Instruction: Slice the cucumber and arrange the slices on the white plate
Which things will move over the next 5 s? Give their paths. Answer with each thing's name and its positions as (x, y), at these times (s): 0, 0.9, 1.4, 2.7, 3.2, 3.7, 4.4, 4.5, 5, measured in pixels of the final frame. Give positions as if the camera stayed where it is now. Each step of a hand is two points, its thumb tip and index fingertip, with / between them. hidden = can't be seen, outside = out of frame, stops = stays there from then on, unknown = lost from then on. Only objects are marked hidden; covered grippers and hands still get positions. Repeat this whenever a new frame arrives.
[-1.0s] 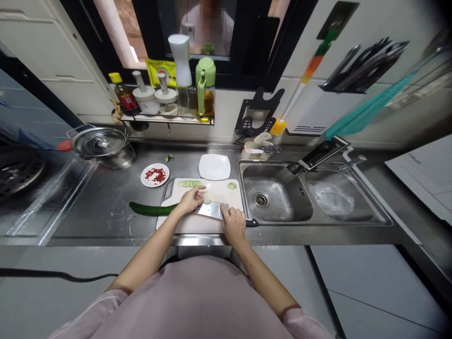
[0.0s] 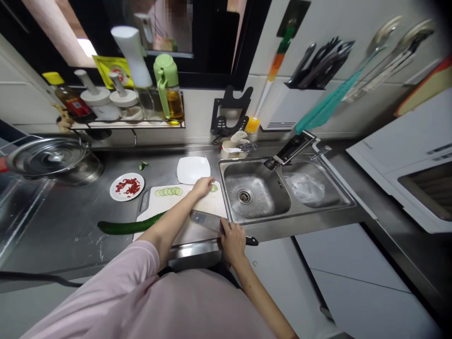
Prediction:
kitchen knife with black handle: (218, 225) (217, 222) (187, 219) (179, 220) (178, 221) (179, 223) (181, 219) (185, 215) (198, 216)
left hand: (211, 186)/(215, 181) (195, 177)/(195, 175) (166, 214)/(169, 211) (168, 218)/(171, 215) unknown
right hand: (225, 232)/(222, 219) (224, 230)/(221, 221) (188, 222)/(189, 225) (184, 227)/(184, 228) (183, 228)/(183, 228) (184, 230)/(183, 230) (185, 224)/(185, 224) (190, 221)/(190, 220) (202, 218)/(199, 210)

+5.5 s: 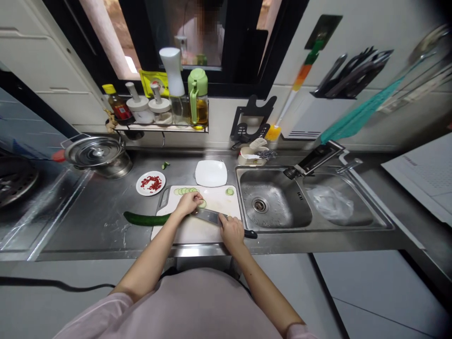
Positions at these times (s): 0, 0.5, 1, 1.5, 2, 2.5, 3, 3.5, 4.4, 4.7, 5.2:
kitchen knife with black handle: (218, 220) (220, 222) (220, 222) (206, 217) (196, 219) (196, 219) (194, 218) (194, 220) (193, 222) (191, 221) (196, 216)
round cucumber slice: (202, 203) (199, 192) stops
left hand: (202, 201)/(202, 200) (198, 189)/(198, 189) (190, 183)/(191, 181) (184, 208)/(185, 208) (184, 216)/(186, 213) stops
right hand: (222, 224)/(220, 215) (226, 227)/(224, 219) (226, 227)/(224, 220) (208, 220)/(209, 224) (200, 223)/(199, 224) (199, 224)/(199, 226) (198, 225)/(198, 225) (199, 228)/(198, 229) (197, 230)/(196, 229) (196, 228)/(194, 227) (200, 225)/(201, 224)

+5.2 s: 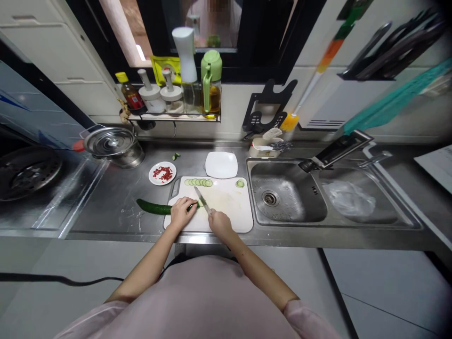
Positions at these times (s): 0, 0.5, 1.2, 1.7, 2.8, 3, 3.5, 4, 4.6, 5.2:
kitchen knife with black handle: (207, 207) (226, 209) (230, 213) (233, 212) (227, 209) (228, 208) (230, 208) (233, 203) (231, 204) (236, 207)
long green cucumber: (165, 210) (168, 210) (168, 210) (168, 210) (167, 209) (164, 207) (153, 200) stops
round cucumber slice: (200, 203) (203, 202) (211, 186) stops
left hand: (195, 204)/(196, 202) (202, 204)/(201, 199) (210, 185)/(210, 184) (211, 181)/(210, 182) (177, 215)/(181, 204) (176, 209)/(177, 198) (167, 197)/(165, 188) (167, 198)/(163, 189) (168, 195)/(163, 186) (211, 182)/(211, 180)
right hand: (211, 215)/(211, 215) (231, 216)/(230, 217) (235, 220)/(234, 223) (237, 220)/(235, 223) (228, 213)/(226, 215) (230, 212)/(229, 214) (231, 212)/(230, 215) (234, 208)/(232, 211) (233, 208)/(231, 210) (238, 214)/(236, 217)

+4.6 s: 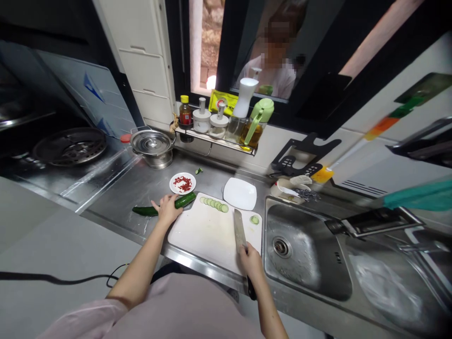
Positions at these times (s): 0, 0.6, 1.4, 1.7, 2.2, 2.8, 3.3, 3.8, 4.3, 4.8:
kitchen knife with black handle: (241, 239) (245, 246) (236, 246) (228, 251) (226, 253) (226, 253) (225, 251) (224, 250) stops
round cucumber slice: (225, 208) (225, 209) (214, 228) stops
left hand: (182, 207)/(179, 196) (225, 208)/(226, 206) (211, 224)/(213, 224) (209, 222)/(211, 221) (210, 223)/(210, 220) stops
right hand: (242, 245)/(239, 246) (246, 254)/(242, 256) (239, 253)/(239, 256) (232, 259)/(233, 261) (231, 262)/(231, 264) (232, 262)/(231, 263) (231, 264)/(229, 262) (230, 260)/(228, 258) stops

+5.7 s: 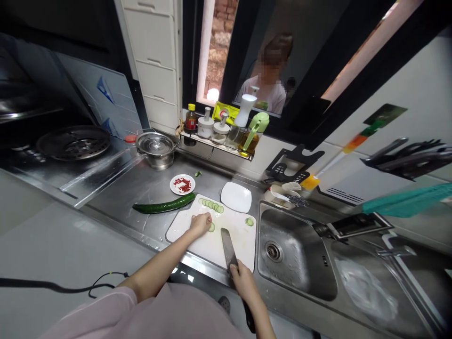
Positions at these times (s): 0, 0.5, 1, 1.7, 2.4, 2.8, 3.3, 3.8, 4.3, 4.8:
kitchen knife with black handle: (230, 256) (230, 251) (230, 251) (239, 255) (238, 253) (231, 249) (226, 250) (222, 252) stops
round cucumber slice: (220, 209) (220, 209) (220, 209) (220, 209) (218, 210) (214, 223) (214, 227) stops
round cucumber slice: (211, 227) (196, 206) stops
left hand: (207, 224)/(210, 223) (194, 203)/(196, 203) (193, 205)/(195, 206) (220, 209)/(221, 205) (216, 208)/(217, 205) (214, 224)/(209, 221) (210, 227)/(206, 230) (210, 228)/(209, 225) stops
right hand: (233, 264)/(229, 265) (233, 259)/(230, 261) (234, 258)/(231, 260) (241, 261)/(237, 264) (241, 260)/(237, 263) (233, 256)/(230, 259) (229, 259)/(227, 261) (225, 261)/(224, 263) stops

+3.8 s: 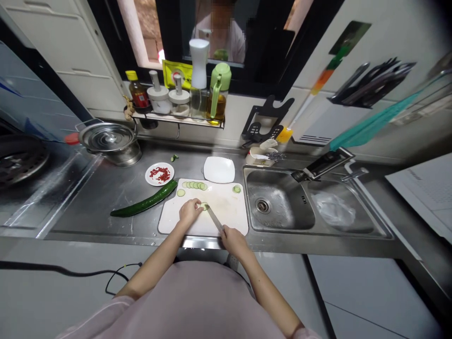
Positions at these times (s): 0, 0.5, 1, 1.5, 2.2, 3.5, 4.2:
kitchen knife with black handle: (218, 224) (217, 224) (217, 223) (216, 222) (216, 223) (230, 225) (229, 225)
round cucumber slice: (205, 206) (205, 206) (205, 207) (204, 206) (204, 206) (183, 196) (181, 193)
left hand: (202, 207)/(200, 204) (202, 207)/(201, 204) (202, 208)/(200, 204) (202, 207)/(201, 204) (202, 208)/(200, 204) (182, 197)/(181, 196) (182, 197)/(183, 195)
right hand: (223, 231)/(223, 233) (223, 232)/(222, 232) (223, 232)/(220, 232) (222, 230)/(219, 229) (222, 231)/(219, 230) (232, 231)/(230, 230) (232, 231)/(230, 233)

